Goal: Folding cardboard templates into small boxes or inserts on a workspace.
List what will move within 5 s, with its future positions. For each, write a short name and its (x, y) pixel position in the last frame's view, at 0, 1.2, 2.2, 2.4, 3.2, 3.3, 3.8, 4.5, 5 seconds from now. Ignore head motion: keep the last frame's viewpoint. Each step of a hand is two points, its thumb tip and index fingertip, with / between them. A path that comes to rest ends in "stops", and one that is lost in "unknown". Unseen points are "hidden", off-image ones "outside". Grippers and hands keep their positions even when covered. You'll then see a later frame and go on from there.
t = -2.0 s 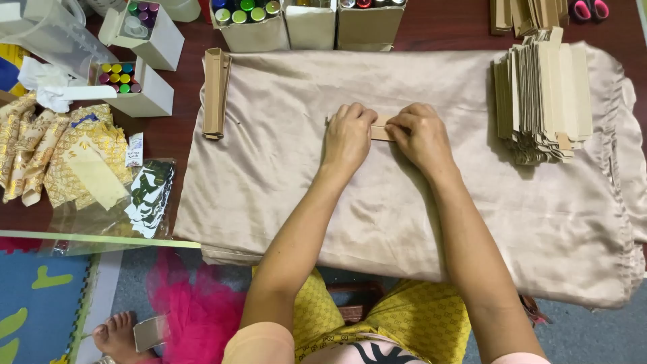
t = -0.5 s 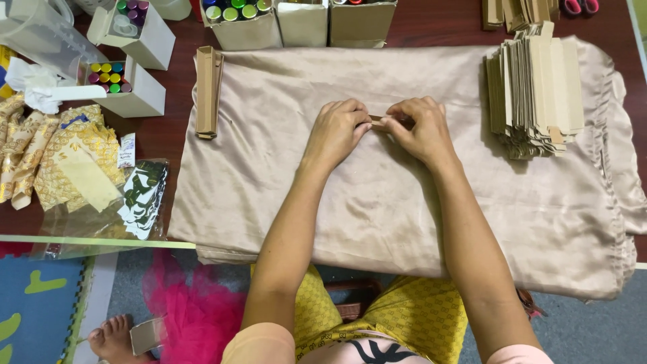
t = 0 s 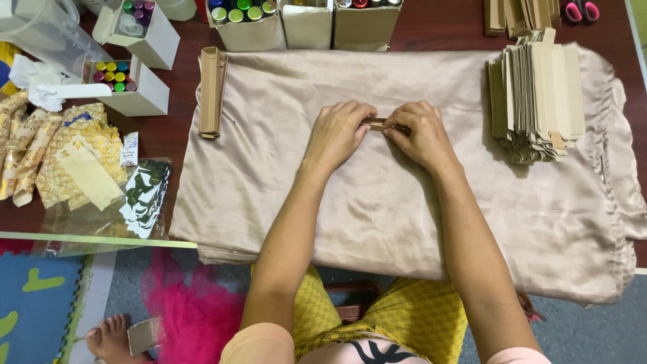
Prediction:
narrow folded cardboard tray: (376, 124) (377, 144) (376, 157) (376, 158) (376, 160) (377, 161) (377, 163) (381, 164) (384, 164)
left hand: (368, 130)/(374, 117) (377, 138)/(377, 129) (376, 153)/(374, 118) (377, 154)/(369, 115) (375, 155)/(372, 120) (374, 155)/(372, 121) (377, 158)/(374, 124) (378, 156)/(375, 118) (360, 132)/(371, 110)
right hand: (386, 134)/(386, 126) (384, 128)/(400, 99) (383, 128)/(387, 109) (385, 128)/(384, 111) (388, 114)/(381, 111) (381, 125)/(379, 117) (381, 125)/(380, 120) (380, 127)/(382, 112) (371, 136)/(383, 125)

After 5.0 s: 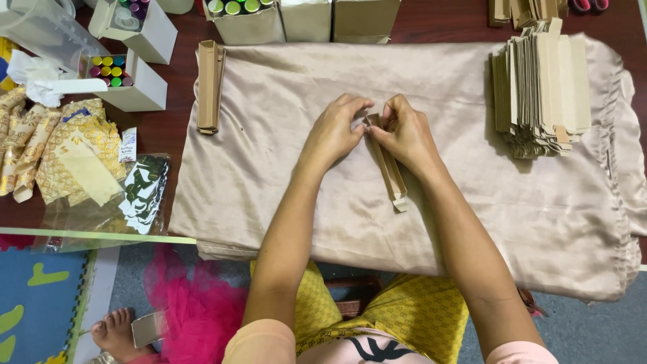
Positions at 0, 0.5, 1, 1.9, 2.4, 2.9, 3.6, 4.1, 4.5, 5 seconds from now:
narrow folded cardboard tray: (386, 160) (391, 155) (385, 126) (368, 115) (363, 115) (362, 115) (367, 110) (375, 120) (378, 150) (378, 152)
left hand: (362, 127)/(373, 104) (359, 130)/(365, 122) (360, 131)/(360, 127) (367, 124)/(364, 123) (368, 124)/(370, 121) (369, 125)/(369, 122) (335, 122)/(338, 99) (366, 128)/(365, 131) (375, 130)/(379, 122) (372, 133)/(377, 109)
right hand: (373, 131)/(385, 120) (373, 141)/(377, 127) (378, 136)/(377, 130) (385, 125)/(385, 120) (382, 126)/(383, 120) (388, 125)/(391, 120) (402, 117)/(401, 111) (400, 113)/(398, 108) (390, 123)/(379, 112) (385, 125)/(384, 110)

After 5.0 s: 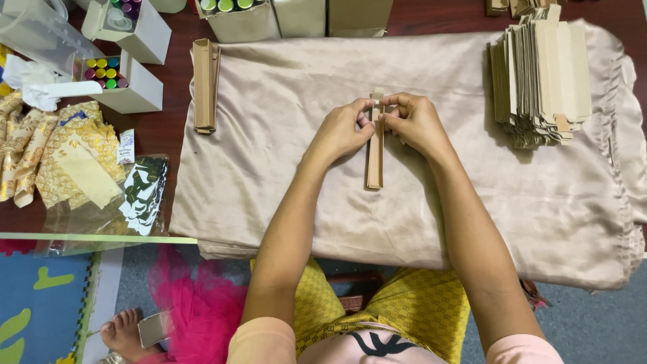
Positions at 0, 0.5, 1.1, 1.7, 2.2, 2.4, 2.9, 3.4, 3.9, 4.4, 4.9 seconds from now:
narrow folded cardboard tray: (376, 147) (375, 151) (376, 154) (376, 155) (376, 155) (384, 152) (394, 151) (392, 136) (372, 118) (368, 116) (362, 113)
left hand: (370, 127)/(374, 104) (374, 132)/(374, 109) (369, 133)/(373, 111) (370, 134)/(376, 111) (370, 134)/(374, 111) (368, 128)/(377, 113) (367, 121)/(373, 117) (362, 127)/(365, 112) (364, 129)/(364, 122) stops
right hand: (382, 119)/(381, 104) (387, 115)/(382, 102) (387, 110)/(382, 112) (381, 117)/(382, 113) (382, 118)/(379, 114) (383, 114)/(379, 109) (376, 135)/(381, 112) (375, 134)/(376, 117) (377, 128)/(377, 122) (376, 125)/(377, 120) (378, 126)/(382, 119)

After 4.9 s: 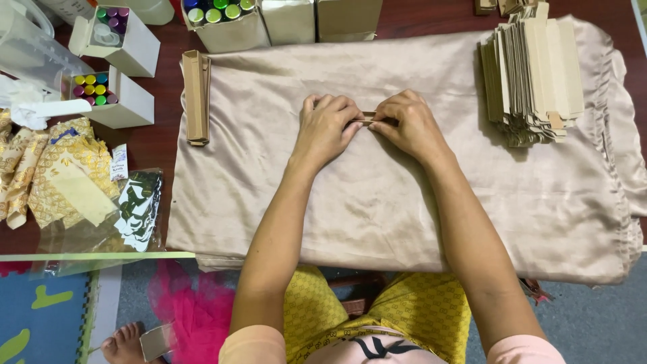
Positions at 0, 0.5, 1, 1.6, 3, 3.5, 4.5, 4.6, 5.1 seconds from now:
narrow folded cardboard tray: (356, 116) (346, 114) (355, 103) (375, 98) (342, 115) (348, 101) (357, 120) (358, 121) (359, 113)
left hand: (358, 127)/(360, 123) (358, 128)/(360, 124) (356, 132)/(360, 126) (364, 136)/(358, 124) (352, 129)/(353, 125) (351, 122)/(353, 120) (356, 131)/(354, 127) (350, 130)/(348, 126) (331, 121)/(334, 117)
right hand: (372, 129)/(376, 122) (371, 134)/(377, 127) (366, 144)/(371, 138) (367, 138)/(368, 120) (370, 136)/(375, 130) (366, 142)/(367, 137) (370, 130)/(372, 123) (373, 130)/(377, 123) (388, 123)/(390, 117)

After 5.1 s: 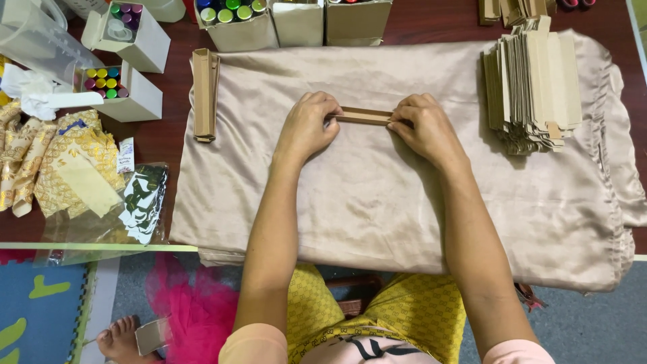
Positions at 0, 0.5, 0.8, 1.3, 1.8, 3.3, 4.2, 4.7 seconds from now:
narrow folded cardboard tray: (364, 116) (366, 113) (323, 87) (190, 89) (203, 96) stops
flat cardboard template with tabs: hidden hidden hidden hidden hidden (544, 58) (363, 104) (365, 104)
left hand: (335, 123)/(338, 120) (332, 121)/(335, 120) (293, 107)/(299, 103) (191, 117)/(191, 114) (207, 133)/(200, 124) (375, 116)/(381, 108) (362, 130)/(366, 118) (364, 130)/(369, 117)
right hand: (391, 127)/(393, 122) (397, 118)/(398, 113) (393, 110)/(404, 89) (394, 109)/(402, 96) (395, 109)/(402, 97) (531, 76)/(536, 85) (427, 84)/(428, 87) (406, 114)/(405, 99)

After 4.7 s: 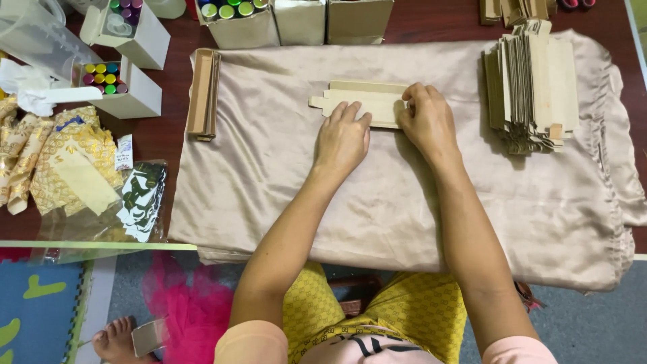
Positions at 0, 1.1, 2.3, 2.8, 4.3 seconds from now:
left hand: (365, 130)/(369, 117) (365, 131)/(368, 116) (360, 121)/(361, 114) (346, 119)/(349, 109) (373, 129)/(368, 102)
right hand: (407, 114)/(406, 100) (395, 111)/(392, 99) (391, 118)/(399, 112) (398, 114)/(394, 100) (383, 117)/(382, 109)

